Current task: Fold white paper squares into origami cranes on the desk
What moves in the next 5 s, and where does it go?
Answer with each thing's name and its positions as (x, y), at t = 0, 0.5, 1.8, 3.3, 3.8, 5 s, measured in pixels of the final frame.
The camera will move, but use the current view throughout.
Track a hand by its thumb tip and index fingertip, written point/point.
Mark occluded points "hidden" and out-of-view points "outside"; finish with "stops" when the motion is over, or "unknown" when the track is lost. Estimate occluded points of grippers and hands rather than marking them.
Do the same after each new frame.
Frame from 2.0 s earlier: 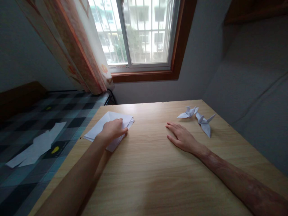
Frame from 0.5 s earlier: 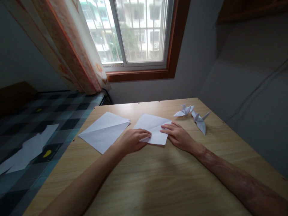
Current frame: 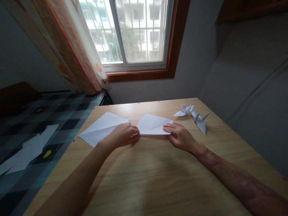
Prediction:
white paper square: (153, 127) (154, 130) (155, 133) stops
left hand: (136, 137)/(134, 143) (140, 139)/(139, 142) (142, 131)/(135, 134) (156, 142)/(158, 133) (155, 141)/(155, 130) (151, 136)/(152, 127)
right hand: (169, 135)/(162, 130) (168, 138)/(166, 141) (169, 132)/(168, 120) (167, 132)/(164, 128) (167, 133)/(163, 128) (167, 134)/(166, 127)

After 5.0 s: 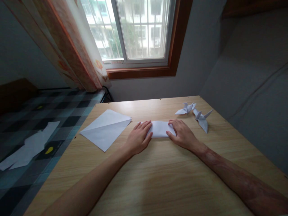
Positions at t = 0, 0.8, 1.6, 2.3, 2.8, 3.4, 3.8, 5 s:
white paper square: (158, 129) (154, 134) (156, 137) (154, 131) (150, 127) (146, 144) (150, 146) (156, 146)
left hand: (152, 133)/(153, 125) (155, 142)/(146, 130) (158, 153)/(153, 131) (148, 141)/(149, 132) (148, 136)/(149, 128) (151, 126)/(152, 128) (153, 126)/(153, 131) (155, 128)/(152, 134)
right hand: (167, 132)/(167, 125) (166, 134)/(167, 122) (164, 138)/(165, 124) (163, 136)/(164, 122) (160, 120)/(163, 123) (157, 126)/(158, 129) (159, 123)/(160, 128) (160, 123)/(162, 120)

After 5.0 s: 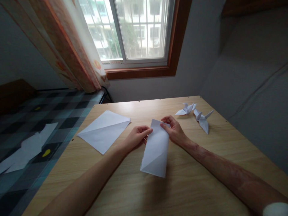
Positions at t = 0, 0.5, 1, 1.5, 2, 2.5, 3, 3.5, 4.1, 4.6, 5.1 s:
white paper square: (156, 148) (156, 141) (159, 150) (159, 151) (160, 152) (160, 151) (159, 146) (160, 146) (157, 143) (155, 139) (154, 135)
left hand: (155, 130)/(152, 135) (152, 128)/(148, 131) (153, 128)/(153, 132) (152, 127)/(150, 135) (152, 128)/(150, 136) (153, 128)/(148, 137) (150, 126)/(147, 134) (152, 128)/(150, 133) (150, 125)/(148, 134) (148, 123)/(146, 130) (145, 121)/(145, 127)
right hand: (160, 124)/(162, 122) (161, 122)/(164, 116) (160, 126)/(161, 122) (160, 125)/(162, 124) (160, 124)/(162, 125) (160, 125)/(162, 122) (161, 122)/(159, 126) (161, 121)/(160, 125) (159, 123)/(156, 127) (157, 128)/(154, 129) (156, 130)/(154, 132)

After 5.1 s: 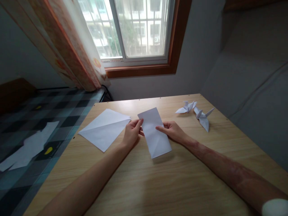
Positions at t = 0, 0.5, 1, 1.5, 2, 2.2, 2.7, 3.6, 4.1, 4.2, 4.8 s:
white paper square: (154, 133) (154, 129) (151, 124) (148, 122) (149, 123) (149, 123) (153, 118) (159, 125) (159, 141) (162, 147) (167, 151)
left hand: (145, 119)/(145, 125) (151, 123)/(151, 130) (147, 120)/(147, 127) (143, 118)/(144, 124) (143, 119)/(144, 126) (143, 119)/(144, 125) (149, 122)/(148, 128) (153, 127)/(150, 139) (148, 125)/(146, 126) (151, 129)/(148, 130) (152, 128)/(151, 127)
right hand: (156, 128)/(154, 130) (158, 125)/(156, 127) (156, 128)/(155, 131) (156, 128)/(160, 138) (157, 127)/(163, 140) (157, 128)/(163, 141) (158, 126)/(167, 139) (161, 122)/(158, 124) (157, 128)/(155, 131) (158, 127)/(154, 127) (159, 125)/(155, 131)

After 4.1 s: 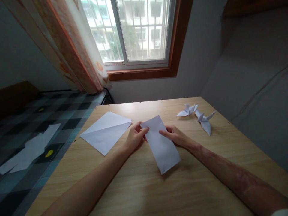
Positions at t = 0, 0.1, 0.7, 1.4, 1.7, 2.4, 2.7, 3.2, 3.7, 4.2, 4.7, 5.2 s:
white paper square: (160, 145) (163, 150) (169, 155) (171, 155) (173, 156) (170, 150) (172, 154) (167, 150) stops
left hand: (150, 128)/(148, 129) (153, 132)/(149, 133) (154, 131)/(153, 130) (152, 131)/(155, 131) (154, 134)/(155, 131) (155, 130)/(154, 134) (156, 133)/(155, 137) (153, 129)/(152, 134) (155, 131)/(155, 134) (154, 130)/(154, 133) (155, 130)/(155, 133) (155, 129)/(152, 137)
right hand: (159, 132)/(157, 134) (160, 131)/(155, 130) (161, 128)/(157, 134) (161, 126)/(163, 134) (159, 129)/(158, 131) (159, 131)/(157, 127) (157, 131)/(160, 131) (158, 135)/(160, 131) (160, 132)/(161, 131) (160, 131)/(160, 128) (159, 130)/(160, 128) (158, 131)/(159, 132)

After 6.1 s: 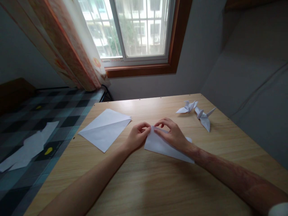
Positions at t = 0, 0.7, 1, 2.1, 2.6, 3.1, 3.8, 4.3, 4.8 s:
white paper square: (168, 146) (170, 148) (172, 149) (173, 149) (173, 149) (173, 150) (172, 149) stops

